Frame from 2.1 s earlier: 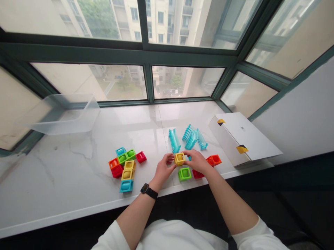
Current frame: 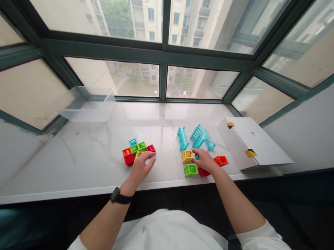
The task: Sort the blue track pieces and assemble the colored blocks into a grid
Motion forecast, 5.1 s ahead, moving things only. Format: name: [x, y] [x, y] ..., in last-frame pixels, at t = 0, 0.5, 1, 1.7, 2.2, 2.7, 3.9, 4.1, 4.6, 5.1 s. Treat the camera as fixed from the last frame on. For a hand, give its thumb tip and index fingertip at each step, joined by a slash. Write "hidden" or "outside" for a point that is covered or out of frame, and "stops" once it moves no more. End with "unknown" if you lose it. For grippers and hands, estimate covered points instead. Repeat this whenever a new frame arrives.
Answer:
blue cube block: [137, 174] [137, 174] [137, 174] [137, 174] [153, 175] [162, 172] [154, 168] [152, 170] [155, 171] [155, 170]
cluster of colored cube blocks: [135, 150] [135, 150] [135, 150] [136, 151] [143, 153] stops
left hand: [154, 159]/[156, 154] [133, 164]/[133, 158] [137, 166]/[135, 158] [139, 164]/[142, 158] [149, 167]/[150, 162] [148, 167]/[150, 162] [154, 177]/[153, 172] [148, 174]/[153, 170] [146, 166]/[157, 173] [148, 167]/[161, 173]
right hand: [192, 159]/[189, 151] [195, 160]/[190, 149] [194, 159]/[189, 154] [144, 182]/[140, 175] [152, 180]/[155, 175] [162, 173]/[164, 168] [160, 174]/[159, 161] [160, 175]/[159, 162] [160, 175]/[161, 167] [158, 179]/[159, 166]

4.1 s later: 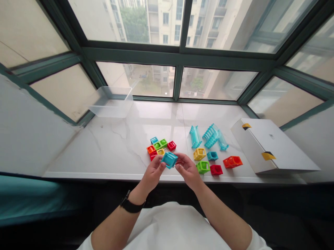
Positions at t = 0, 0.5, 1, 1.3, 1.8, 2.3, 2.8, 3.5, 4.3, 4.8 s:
blue cube block: [169, 160] [171, 160] [172, 160] [178, 163] [175, 173] [175, 177] [192, 165] [238, 158] [215, 153] [214, 152]
left hand: [166, 163]/[168, 161] [163, 156]/[173, 164] [165, 157]/[176, 164] [174, 163]/[177, 157] [175, 172]/[177, 160] [173, 177]/[178, 168] [176, 161]/[181, 162] [185, 165]/[184, 165] [182, 164]/[183, 165] [182, 165]/[184, 166]
right hand: [176, 165]/[174, 155] [176, 165]/[176, 158] [174, 168]/[175, 157] [177, 168]/[177, 155] [173, 179]/[169, 164] [173, 185]/[170, 173] [194, 171]/[193, 158] [231, 161]/[234, 154] [217, 158]/[211, 152] [215, 158]/[210, 151]

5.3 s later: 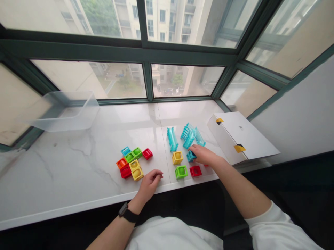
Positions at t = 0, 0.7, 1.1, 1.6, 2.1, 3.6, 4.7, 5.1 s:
yellow cube block: [137, 174] [137, 174] [137, 174] [137, 174] [137, 174] [146, 174] [141, 181] [142, 179]
left hand: [160, 175]/[163, 175] [159, 176]/[163, 175] [159, 176]/[163, 176] [160, 177]/[162, 177] [127, 179]/[133, 177] [131, 171]/[134, 165] [135, 192]/[144, 185] [138, 192]/[147, 178]
right hand: [195, 160]/[189, 153] [197, 160]/[187, 149] [196, 160]/[189, 151] [197, 159]/[191, 148] [162, 178]/[155, 174] [147, 176]/[151, 175] [143, 192]/[148, 172] [142, 192]/[149, 173]

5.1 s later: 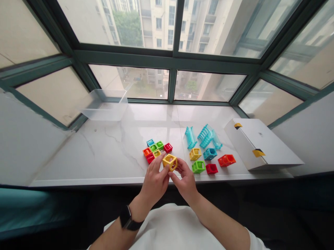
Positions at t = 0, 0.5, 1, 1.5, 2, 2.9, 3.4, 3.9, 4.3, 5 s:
yellow cube block: [170, 162] [168, 164] [171, 165] [178, 164] [193, 162] [207, 149] [200, 149] stops
left hand: [166, 172]/[174, 162] [167, 168]/[172, 161] [172, 166]/[172, 161] [178, 163]/[178, 161] [188, 168]/[185, 167] [194, 159]/[192, 149] stops
right hand: [170, 172]/[175, 159] [171, 172]/[174, 161] [173, 172]/[175, 163] [177, 172]/[183, 162] [194, 168]/[196, 159] [208, 155]/[210, 148] [203, 154]/[202, 146] stops

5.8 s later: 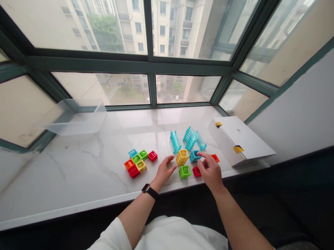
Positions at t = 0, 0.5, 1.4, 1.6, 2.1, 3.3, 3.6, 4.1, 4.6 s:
red cube block: [153, 156] [153, 156] [153, 156] [153, 156] [155, 166] [157, 173] [156, 173] [154, 171] [166, 182]
cluster of colored cube blocks: [137, 161] [137, 161] [139, 157] [139, 158] [140, 166] [137, 169] stops
left hand: [176, 167]/[174, 158] [141, 187]/[141, 184] [141, 162]/[143, 154] [141, 163]/[143, 155] [140, 171]/[144, 164] [148, 179]/[152, 172] [149, 178]/[150, 170] [147, 172]/[150, 170] [158, 180]/[158, 186]
right hand: [200, 160]/[197, 155] [161, 181]/[155, 177] [159, 182]/[153, 180] [159, 181]/[154, 177] [154, 169]/[156, 161] [155, 182]/[160, 168] [154, 186]/[160, 169] [159, 184]/[162, 171] [170, 187]/[170, 174]

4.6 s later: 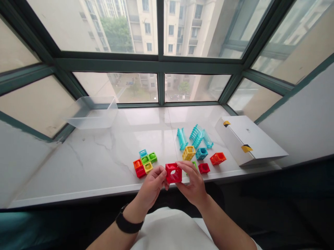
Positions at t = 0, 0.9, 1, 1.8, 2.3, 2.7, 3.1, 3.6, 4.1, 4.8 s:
red cube block: [174, 173] [223, 168] [222, 168] [213, 166] [208, 165] stops
left hand: [167, 170]/[166, 176] [194, 197]/[199, 194] [199, 199]/[206, 190] [208, 188]/[206, 172] [207, 189]/[206, 174] [207, 189]/[206, 174] [207, 190]/[206, 175] [207, 192]/[207, 175] [185, 178]/[184, 169] [186, 174]/[185, 165]
right hand: [177, 177]/[178, 165] [220, 172]/[224, 161] [220, 172]/[223, 161] [214, 171]/[210, 159] [213, 171]/[207, 158] [213, 172]/[207, 159] [213, 171]/[207, 159] [210, 171]/[207, 157] [209, 171]/[210, 157] [210, 172]/[210, 160]

